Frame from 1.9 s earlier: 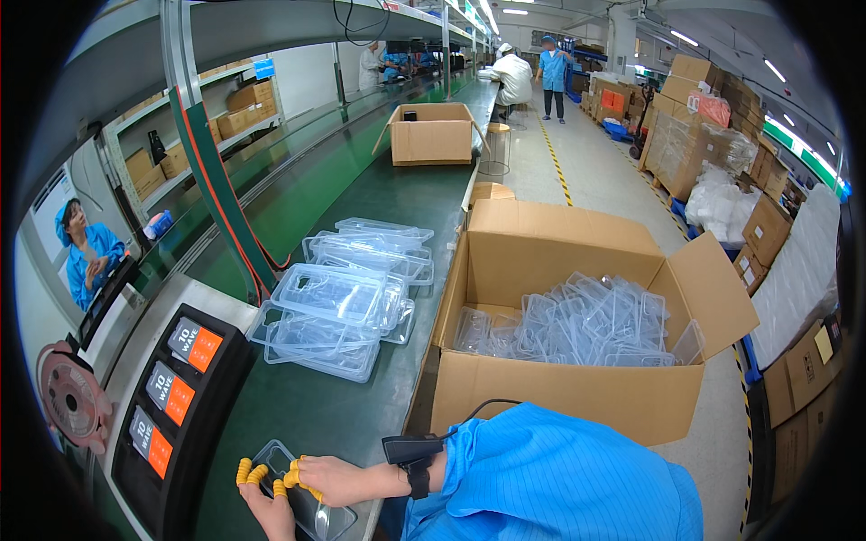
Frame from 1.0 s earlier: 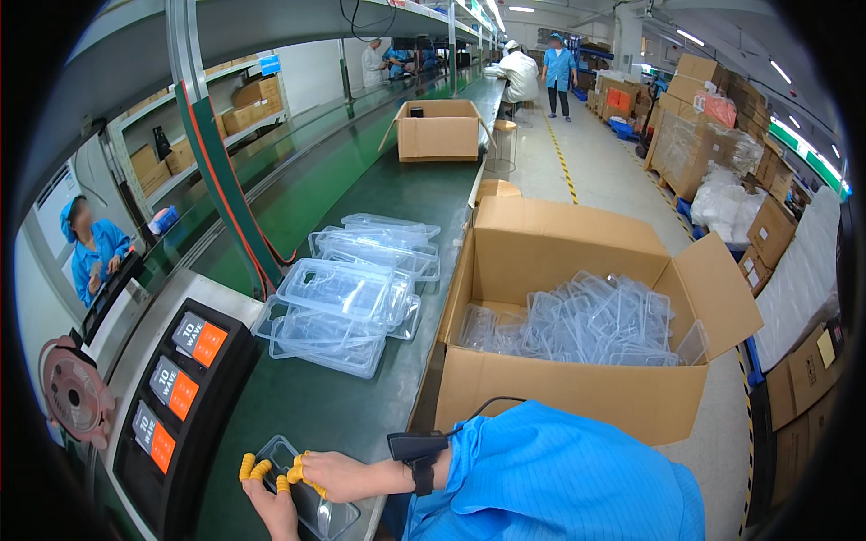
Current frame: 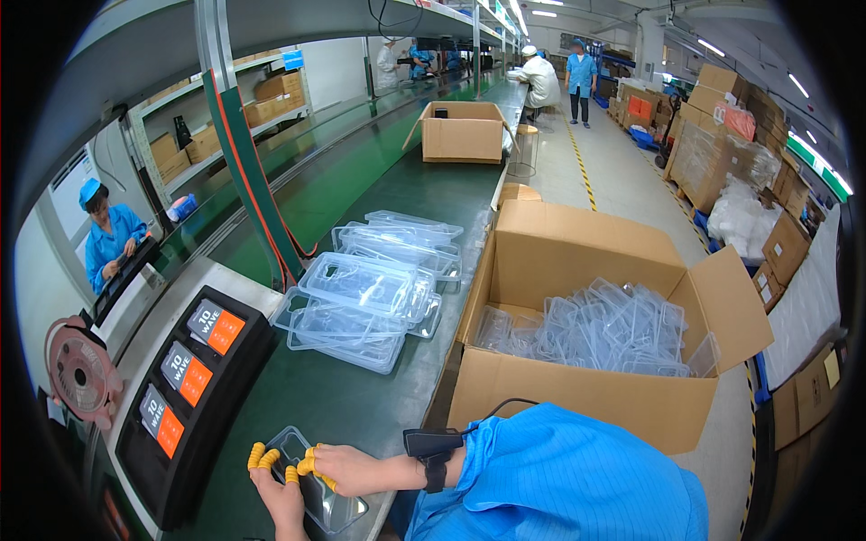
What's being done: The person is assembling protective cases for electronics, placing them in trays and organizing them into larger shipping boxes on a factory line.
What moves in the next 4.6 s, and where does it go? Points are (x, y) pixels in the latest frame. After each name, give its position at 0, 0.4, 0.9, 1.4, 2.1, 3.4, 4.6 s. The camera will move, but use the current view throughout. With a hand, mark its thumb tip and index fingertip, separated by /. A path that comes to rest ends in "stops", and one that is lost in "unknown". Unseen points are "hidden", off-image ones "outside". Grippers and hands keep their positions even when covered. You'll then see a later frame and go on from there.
clear plastic phone case: (315, 480) (318, 478) (320, 472) (313, 472) (313, 432) hidden hidden
left hand: (290, 469)/(277, 454) (291, 469)/(276, 453) (291, 469)/(278, 455) (290, 469)/(277, 455) (275, 462)/(262, 450) (269, 458)/(261, 450) (292, 465)/(322, 476)
right hand: (333, 478)/(313, 467) (334, 474)/(308, 464) (333, 469)/(301, 456) (332, 507)/(311, 486) (358, 483)/(356, 471) (289, 408)/(268, 387) (260, 422)/(245, 402)

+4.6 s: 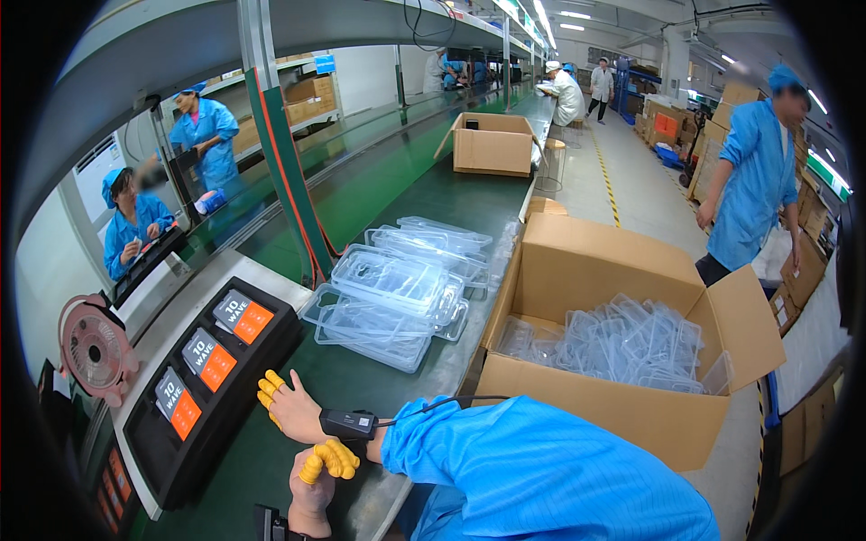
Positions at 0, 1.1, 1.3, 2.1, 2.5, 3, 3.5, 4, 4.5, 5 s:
left hand: (310, 454)/(338, 468) (407, 491)/(399, 496) (415, 497)/(407, 503) (281, 432)/(273, 424) (276, 459)/(252, 442) (282, 468)/(255, 442) (288, 466)/(263, 442) (290, 468)/(268, 445) (292, 470)/(270, 443) (291, 465)/(282, 447)
right hand: (278, 413)/(265, 393) (285, 366)/(277, 361) (272, 368)/(258, 361) (295, 426)/(267, 400) (296, 457)/(266, 426) (294, 461)/(264, 438) (294, 458)/(270, 443) (289, 458)/(279, 446) (308, 492)/(286, 468) (317, 500)/(289, 474)

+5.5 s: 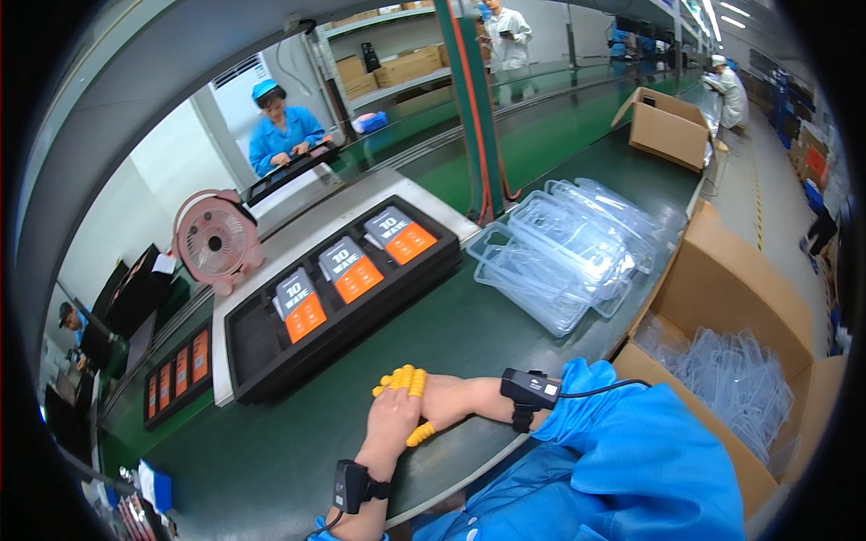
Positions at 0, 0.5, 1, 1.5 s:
left hand: (414, 400)/(416, 379) (391, 388)/(382, 363) (402, 398)/(395, 387) (399, 401)/(392, 392)
right hand: (411, 434)/(392, 399) (397, 395)/(386, 363) (401, 396)/(391, 367) (405, 395)/(397, 370)

